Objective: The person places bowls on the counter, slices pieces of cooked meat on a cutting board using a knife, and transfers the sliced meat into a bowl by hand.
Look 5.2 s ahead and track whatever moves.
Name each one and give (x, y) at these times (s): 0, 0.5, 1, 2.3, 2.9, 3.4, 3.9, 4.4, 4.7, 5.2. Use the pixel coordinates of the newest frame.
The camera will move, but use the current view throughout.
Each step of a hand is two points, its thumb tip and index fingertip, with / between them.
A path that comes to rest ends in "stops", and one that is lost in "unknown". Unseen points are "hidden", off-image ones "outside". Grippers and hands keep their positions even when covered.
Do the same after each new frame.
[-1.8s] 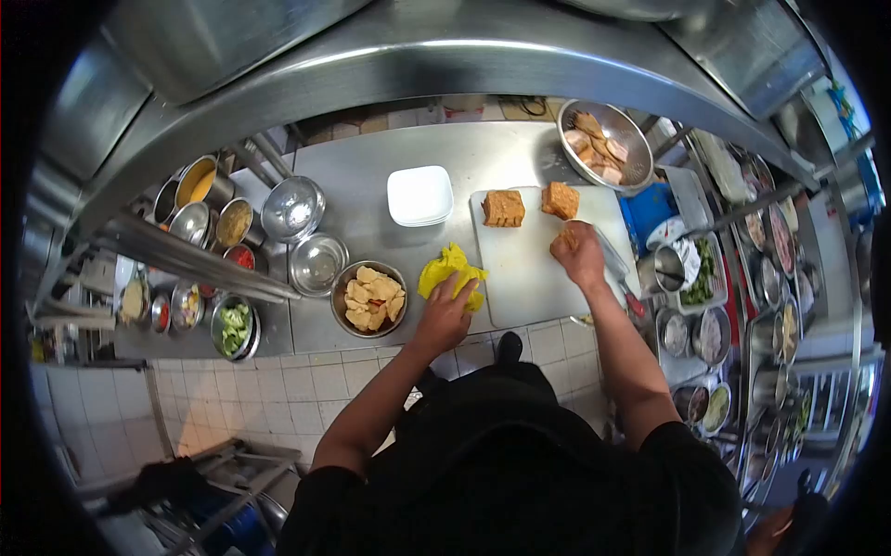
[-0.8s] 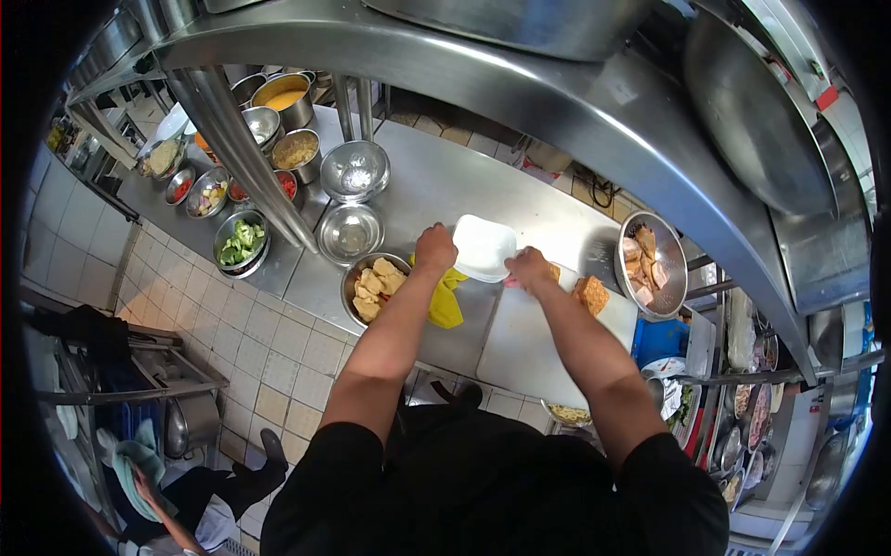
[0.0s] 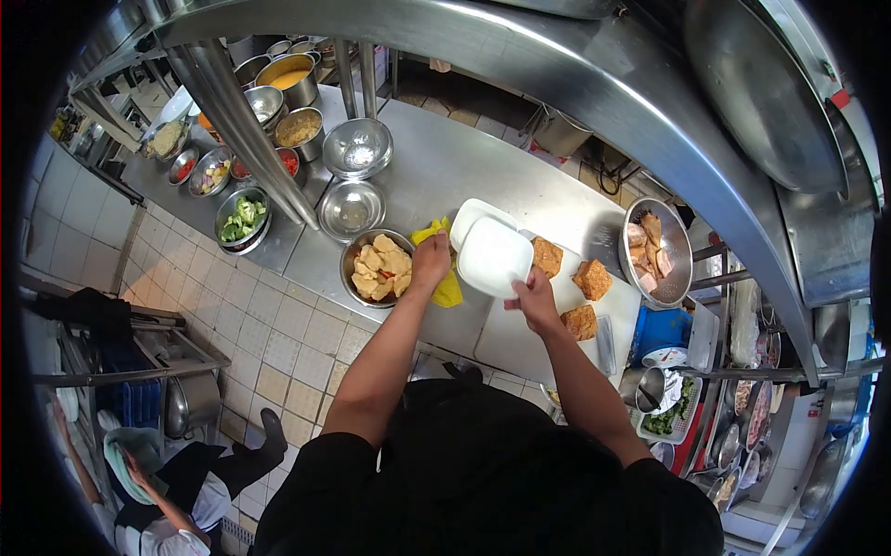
white square bowl: (494, 259) (467, 289) (530, 307) (460, 299) (465, 301) (480, 272) stops
white square bowl: hidden hidden (465, 288) (441, 229) (435, 233) stops
white square bowl: (480, 222) (486, 227) (488, 228) (457, 175) (467, 188) (481, 202) (477, 195) stops
cleaver with red handle: (606, 347) (606, 347) (606, 347) (606, 347) (606, 347) (606, 347) (606, 347) (634, 371) (644, 401) (653, 392)
block of cooked pork belly: (578, 322) (578, 322) (578, 322) (578, 322) (578, 322) (578, 322) (578, 322) (590, 324) (594, 326) (553, 340)
left hand: (442, 231)/(448, 244) (459, 239)/(451, 238) (450, 258)/(467, 242) (425, 200)/(436, 195) (428, 209)/(440, 205) (437, 205)/(451, 207) (438, 207)/(454, 175) (588, 341)/(593, 308) (595, 336)/(597, 308) (527, 361)/(542, 322)
right hand: (514, 282)/(523, 282) (498, 305)/(506, 307) (547, 326)/(558, 330) (474, 330)/(481, 337) (479, 330)/(475, 340) (494, 299)/(502, 304) (557, 332)/(567, 331) (602, 389)/(613, 381) (595, 408)/(597, 405) (596, 390)/(598, 387)

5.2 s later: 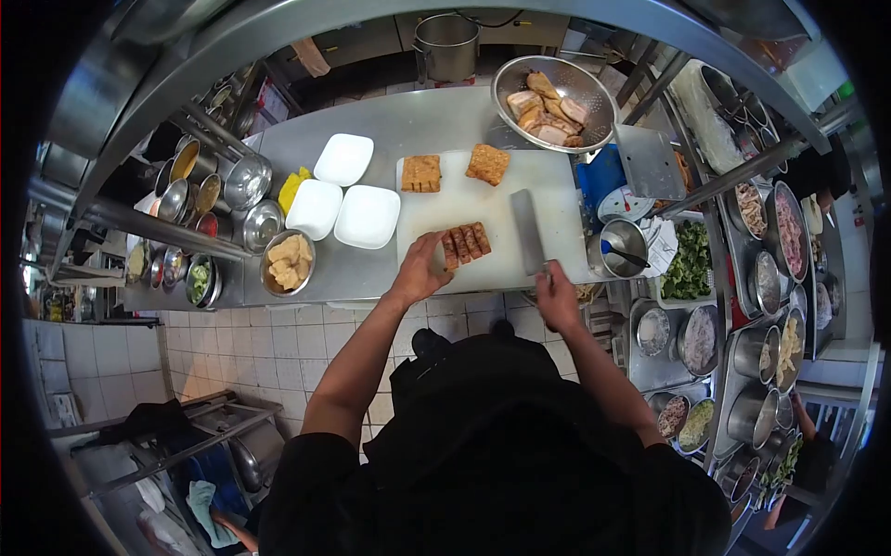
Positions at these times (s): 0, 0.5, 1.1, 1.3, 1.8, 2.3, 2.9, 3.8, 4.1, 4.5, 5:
cleaver with red handle: (530, 243) (459, 255) (460, 248) (479, 272) (502, 263) (479, 248) (465, 241) (506, 259) (495, 240) (485, 231) (473, 223)
left hand: (451, 276)/(444, 232) (455, 274)/(442, 236) (456, 265)/(447, 234) (445, 271)/(439, 239) (420, 306)/(411, 275) (471, 267)/(458, 234) (470, 265)/(454, 236) (451, 273)/(439, 230) (482, 249)/(473, 213) (487, 258)/(469, 223) (482, 258)/(467, 225)
right hand: (542, 275)/(547, 271) (486, 292)/(488, 280) (481, 285)/(481, 279) (505, 318)/(505, 312) (514, 299)/(522, 294) (502, 286)/(506, 279) (497, 283)/(495, 270) (523, 294)/(531, 285) (513, 274)/(519, 268) (508, 271)/(511, 263) (501, 269)/(499, 254)

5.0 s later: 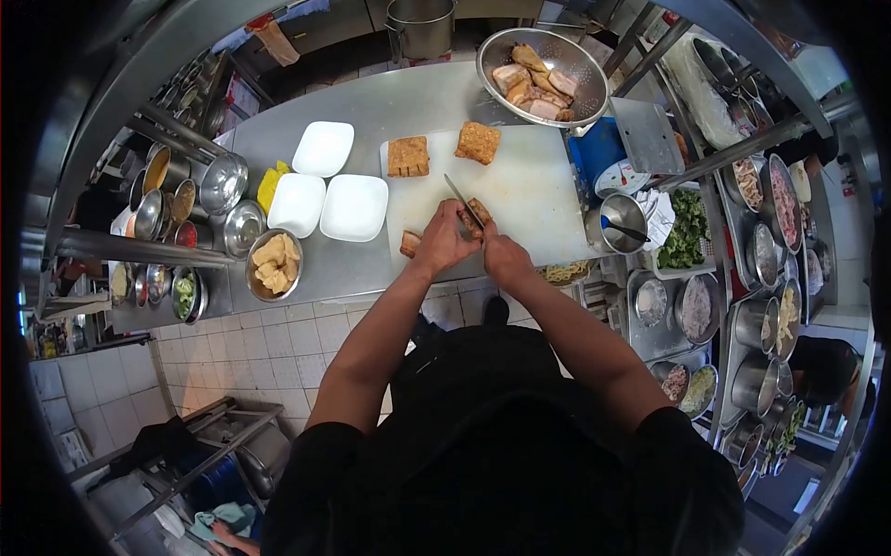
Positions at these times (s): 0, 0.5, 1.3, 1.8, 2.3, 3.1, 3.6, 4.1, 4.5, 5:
cleaver with red handle: (468, 206) (545, 281) (571, 259) (575, 265) (573, 271) (487, 262) (447, 230) (446, 230) (443, 222) (459, 248)
block of cooked pork belly: (473, 217) (501, 211) (531, 219) (542, 208) (539, 215) stops
left hand: (479, 242)/(461, 209) (503, 232)/(497, 182) (471, 241)/(461, 207) (542, 204)/(545, 177) (491, 225)/(493, 194) (411, 256)/(415, 221) (451, 259)/(442, 237) (452, 253)/(443, 234) (452, 256)/(445, 235) (453, 259)/(445, 243)
right hand: (499, 252)/(496, 236) (560, 318)/(566, 312) (576, 296)/(581, 293) (581, 297)/(586, 298) (580, 306)/(585, 307) (514, 288)/(518, 281) (476, 265)/(480, 251) (484, 268)/(485, 258) (473, 255)/(476, 246) (490, 280)/(490, 269)

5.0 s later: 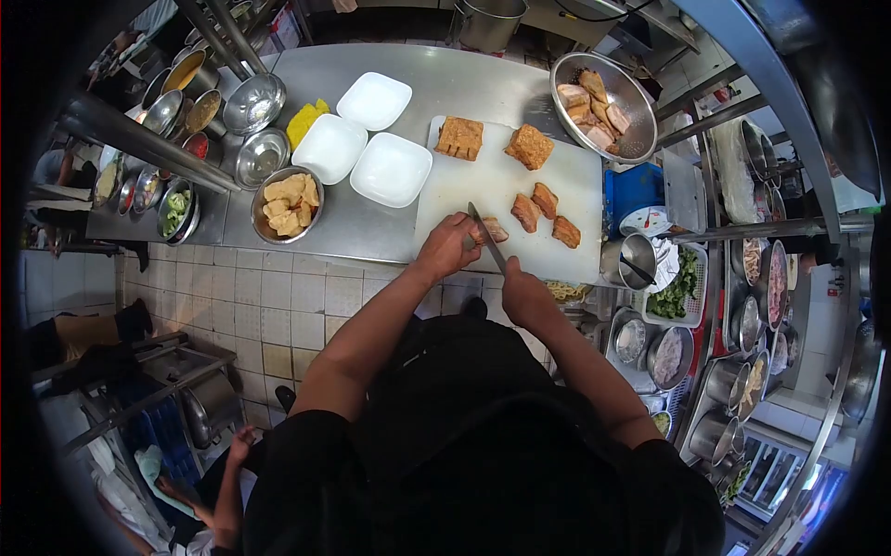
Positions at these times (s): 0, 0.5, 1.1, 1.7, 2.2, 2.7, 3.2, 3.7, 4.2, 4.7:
cleaver with red handle: (489, 240) (500, 215) (495, 218) (549, 266) (562, 250) (536, 231) (542, 220) (518, 211) (532, 213) (537, 223)
left hand: (478, 249)/(475, 232) (495, 244)/(491, 219) (495, 244)/(491, 227) (503, 249)/(504, 215) (519, 230)/(527, 200) (520, 235)/(524, 231) (521, 235)/(510, 199) (515, 239)/(513, 224) (518, 242)/(514, 216) (529, 243)/(529, 218)
right hand: (512, 280)/(513, 270) (518, 251)/(522, 249) (517, 264)/(519, 255) (558, 302)/(565, 297) (568, 284)/(574, 280) (547, 265)/(547, 247) (549, 255)/(553, 246) (538, 252)/(542, 246) (544, 250)/(548, 244) (555, 259)/(558, 253)

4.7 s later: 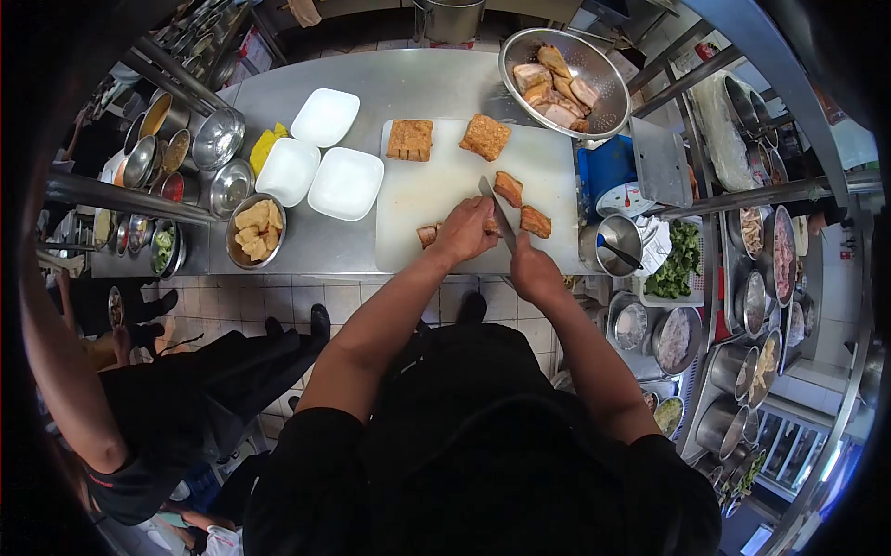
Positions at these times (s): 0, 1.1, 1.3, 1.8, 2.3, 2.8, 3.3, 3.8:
cleaver with red handle: (498, 217) (547, 248) (551, 245) (512, 208) (515, 210) (505, 208) (526, 212) (537, 217)
left hand: (493, 239)/(489, 213) (507, 210)/(513, 175) (504, 218)/(517, 185) (506, 241)/(506, 223) (507, 240)/(504, 221) (504, 242)/(501, 227) (519, 243)/(518, 221) (522, 242)/(519, 211)
right hand: (521, 253)/(525, 246) (558, 285)/(565, 280) (560, 278)/(566, 274) (533, 253)/(535, 245) (529, 252)/(535, 243) (522, 251)/(527, 242) (543, 252)/(549, 244) (550, 255)/(555, 250)

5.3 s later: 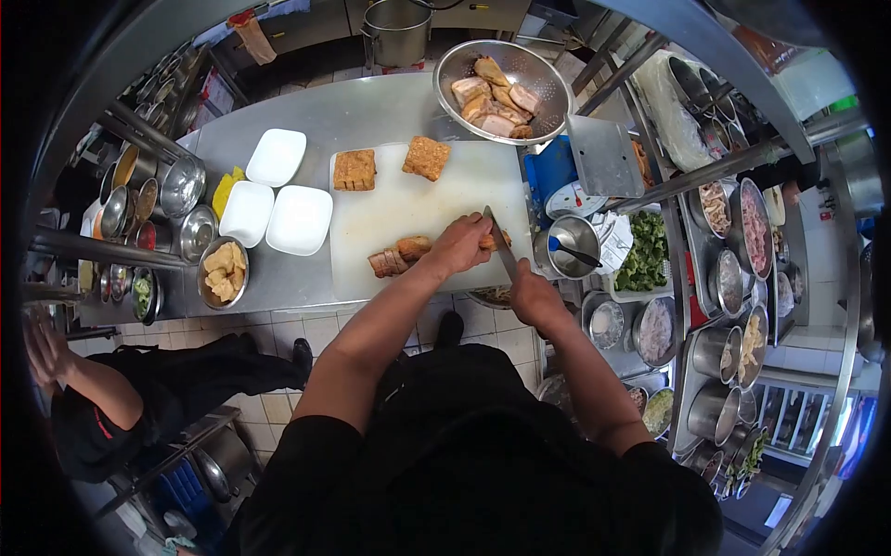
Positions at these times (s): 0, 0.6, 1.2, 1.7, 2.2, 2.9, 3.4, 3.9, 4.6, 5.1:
cleaver with red handle: (501, 246) (485, 218) (511, 217) (510, 243) (522, 205) (508, 208) stops
block of cooked pork belly: (491, 240) (488, 238) (490, 235) (494, 236) (496, 235) (479, 222) (450, 248) (450, 231) (419, 247) (432, 228)
left hand: (486, 255)/(487, 231) (482, 255)/(478, 229) (489, 248)/(488, 221) (498, 248)/(496, 228) (497, 252)/(504, 218) (468, 240)/(472, 214) (445, 267)/(437, 238) (438, 249)/(433, 224) (414, 269)/(402, 238) (427, 248)/(415, 220)
right hand: (519, 279)/(522, 269) (503, 259)/(510, 249) (520, 252)/(528, 247) (524, 273)/(529, 267) (518, 260)/(530, 228) (492, 236)/(489, 213) (465, 259)/(453, 229) (461, 248)/(455, 219) (428, 266)/(425, 230) (442, 244)/(441, 209)

